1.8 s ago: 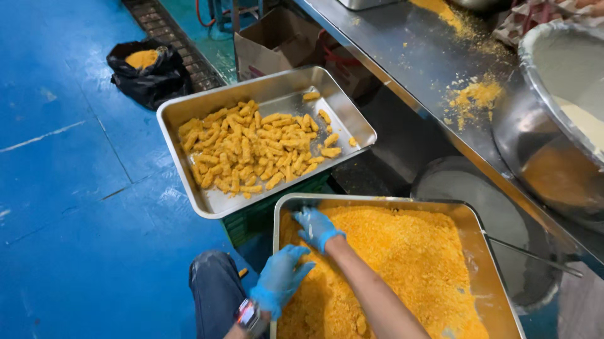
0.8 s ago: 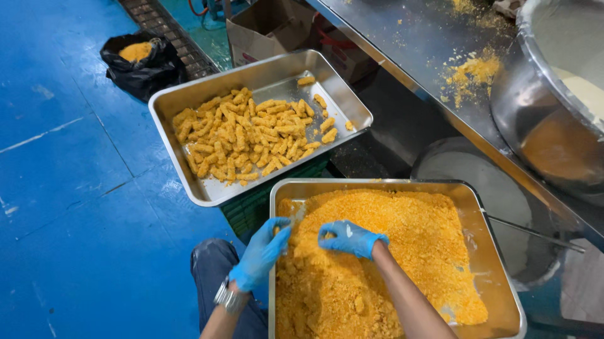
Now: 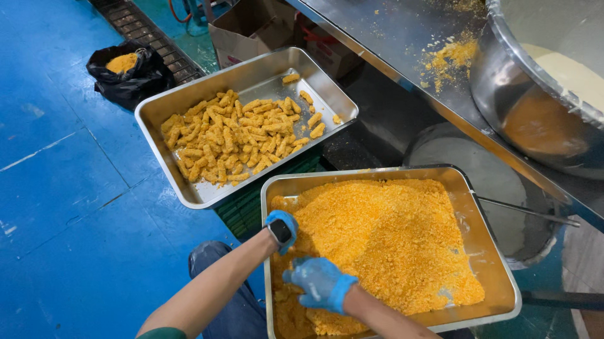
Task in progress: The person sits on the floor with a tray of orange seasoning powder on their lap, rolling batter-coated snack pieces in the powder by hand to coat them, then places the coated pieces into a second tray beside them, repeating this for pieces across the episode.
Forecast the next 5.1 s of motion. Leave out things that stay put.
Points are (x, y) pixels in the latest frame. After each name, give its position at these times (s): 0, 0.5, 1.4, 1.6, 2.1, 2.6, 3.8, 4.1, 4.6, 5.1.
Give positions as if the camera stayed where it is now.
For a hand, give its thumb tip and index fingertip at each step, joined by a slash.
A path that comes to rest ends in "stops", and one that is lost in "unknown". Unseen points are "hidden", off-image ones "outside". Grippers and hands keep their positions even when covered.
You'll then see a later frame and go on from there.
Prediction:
handful of crumb-coated snack sticks: (292, 240) (302, 248) (198, 108) hidden hidden hidden hidden hidden hidden hidden
handful of crumb-coated snack sticks: hidden (371, 278) (344, 251) (299, 155) hidden hidden hidden hidden hidden hidden
handful of crumb-coated snack sticks: hidden hidden hidden hidden hidden hidden hidden hidden (355, 254) (296, 137)
left hand: (284, 242)/(283, 237) (316, 254)/(307, 240) (212, 101)/(191, 88) (232, 157)/(222, 138) (333, 201)/(314, 185) (352, 206)/(352, 209) (346, 257)/(343, 240) (341, 250)/(334, 236) (357, 261)/(352, 245) (309, 239)/(296, 225)
right hand: (299, 298)/(290, 279) (358, 285)/(364, 286) (357, 233)/(344, 232) (321, 145)/(309, 141) (432, 197)/(436, 194) (406, 214)/(392, 206) (401, 248)/(399, 236) (381, 246)/(377, 219) (378, 248)/(361, 240) (325, 141)/(315, 138)

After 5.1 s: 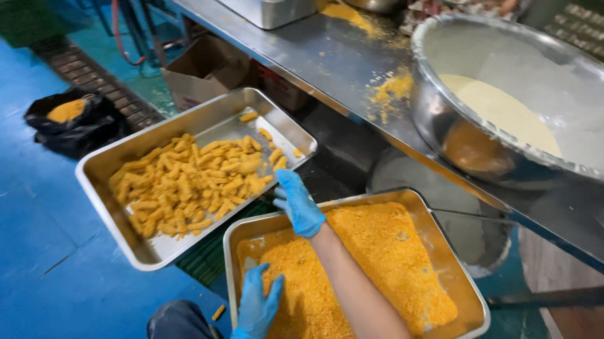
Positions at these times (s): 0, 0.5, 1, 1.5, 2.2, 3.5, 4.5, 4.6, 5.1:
left hand: (279, 279)/(265, 266) (334, 228)/(317, 220) (367, 242)/(368, 236) (297, 248)/(287, 233) (298, 270)/(286, 253) (320, 243)/(312, 232) (282, 260)/(271, 238) (306, 276)/(296, 243) (362, 294)/(364, 247)
right hand: (284, 178)/(275, 175) (376, 208)/(385, 205) (387, 245)/(380, 234) (408, 265)/(401, 257) (382, 252)/(377, 249) (393, 221)/(392, 224) (364, 221)/(360, 220) (396, 242)/(400, 235) (389, 262)/(368, 254)

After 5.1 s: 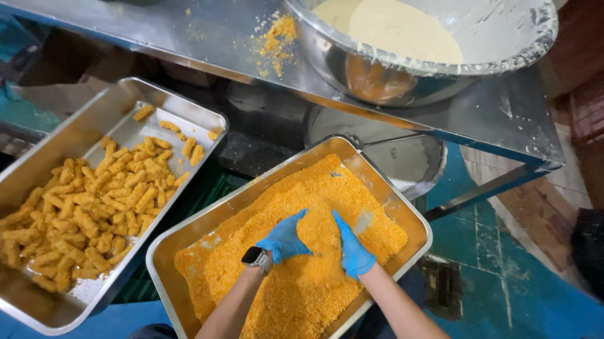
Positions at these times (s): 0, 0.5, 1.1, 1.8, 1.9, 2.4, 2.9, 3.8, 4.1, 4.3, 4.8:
left hand: (318, 251)/(309, 206) (289, 205)/(288, 195) (314, 241)/(313, 221) (317, 199)/(305, 183) (300, 211)/(288, 200) (293, 194)/(297, 192) (277, 225)/(278, 212) (259, 320)/(251, 285) (247, 304)/(244, 290) (231, 278)/(243, 269) (252, 330)/(239, 309)
right hand: (334, 212)/(315, 211) (332, 213)/(331, 203) (343, 253)/(341, 243) (342, 186)/(339, 182) (351, 203)/(348, 197) (327, 198)/(317, 190) (324, 226)/(324, 219) (265, 291)/(263, 267) (292, 302)/(286, 276) (304, 306)/(294, 280) (311, 260)/(299, 264)

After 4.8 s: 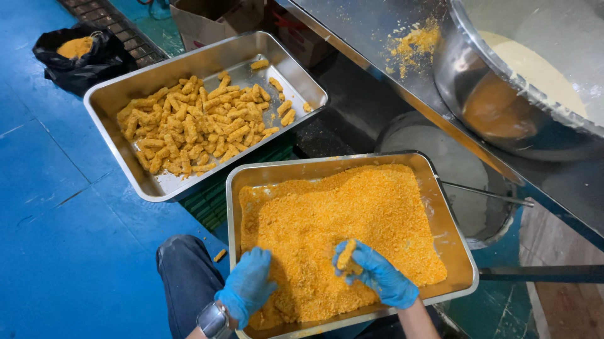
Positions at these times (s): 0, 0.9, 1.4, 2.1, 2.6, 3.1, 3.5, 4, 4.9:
handful of crumb-coated snack sticks: (347, 257) (323, 246) (325, 244) (326, 241) (316, 217) (210, 81) hidden hidden hidden
left hand: (272, 286)/(269, 263) (317, 245)/(316, 247) (305, 250)/(303, 252) (312, 215)/(336, 219) (297, 202)/(316, 201) (261, 103)/(251, 92) (286, 234)/(266, 212) (282, 253)/(263, 252) (281, 252)/(253, 261)
right hand: (356, 252)/(341, 251) (335, 255)/(331, 249) (338, 245)/(344, 227) (350, 226)/(350, 220) (355, 239)/(359, 222) (269, 314)/(258, 275) (316, 271)/(314, 247) (389, 253)/(369, 253) (364, 272)/(383, 287)

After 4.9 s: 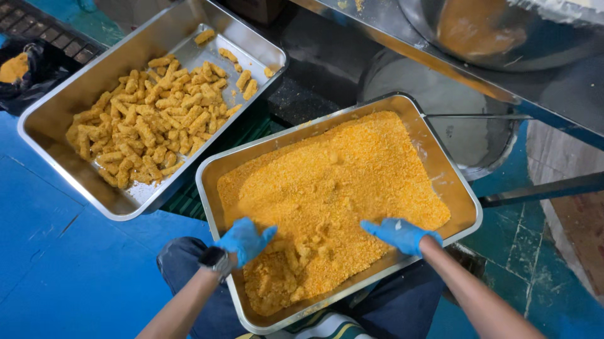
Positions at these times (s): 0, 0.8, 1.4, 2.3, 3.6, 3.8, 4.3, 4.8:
handful of crumb-coated snack sticks: hidden hidden hidden (295, 175) (194, 160) (118, 109) hidden hidden
handful of crumb-coated snack sticks: hidden hidden hidden (356, 223) (334, 243) (318, 235) hidden hidden
left hand: (277, 231)/(254, 245) (296, 208)/(301, 211) (271, 203)/(271, 183) (309, 179)/(295, 174) (181, 152)/(191, 149) (140, 101)/(117, 109) (247, 194)/(236, 183) (276, 213)/(266, 211)
right hand: (366, 230)/(389, 238) (351, 193)/(324, 199) (340, 188)/(342, 172) (348, 235)/(356, 215) (326, 236)/(319, 237) (314, 225)/(312, 232) (272, 213)/(282, 203) (318, 217)/(319, 196)

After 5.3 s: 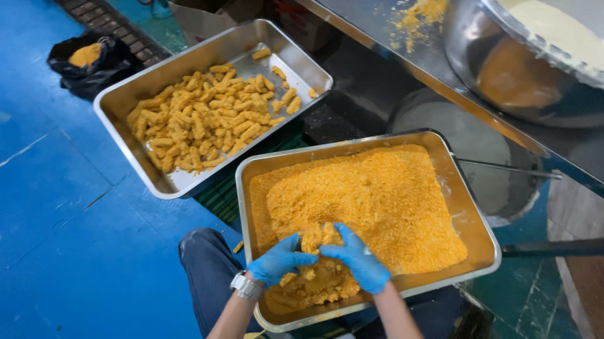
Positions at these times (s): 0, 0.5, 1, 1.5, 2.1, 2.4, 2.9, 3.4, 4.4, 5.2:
handful of crumb-coated snack sticks: (316, 243) (337, 260) (318, 283) (296, 285) (335, 263) (319, 253) (332, 260) (341, 251) (362, 241) (379, 241)
left hand: (311, 257)/(313, 244) (297, 224)/(308, 228) (303, 279)/(284, 262) (272, 284)/(292, 265) (312, 231)/(312, 226) (314, 239)/(315, 229) (318, 259)/(318, 235) (302, 249)/(297, 229) (293, 243)/(288, 241) (319, 255)/(307, 253)
right hand: (324, 248)/(329, 224) (330, 275)/(335, 263) (316, 293)/(324, 273) (303, 261)/(292, 263) (344, 240)/(323, 240) (327, 249)/(321, 241) (332, 251)/(328, 244) (334, 246)/(334, 244) (354, 248)/(362, 237) (365, 243)/(366, 238)

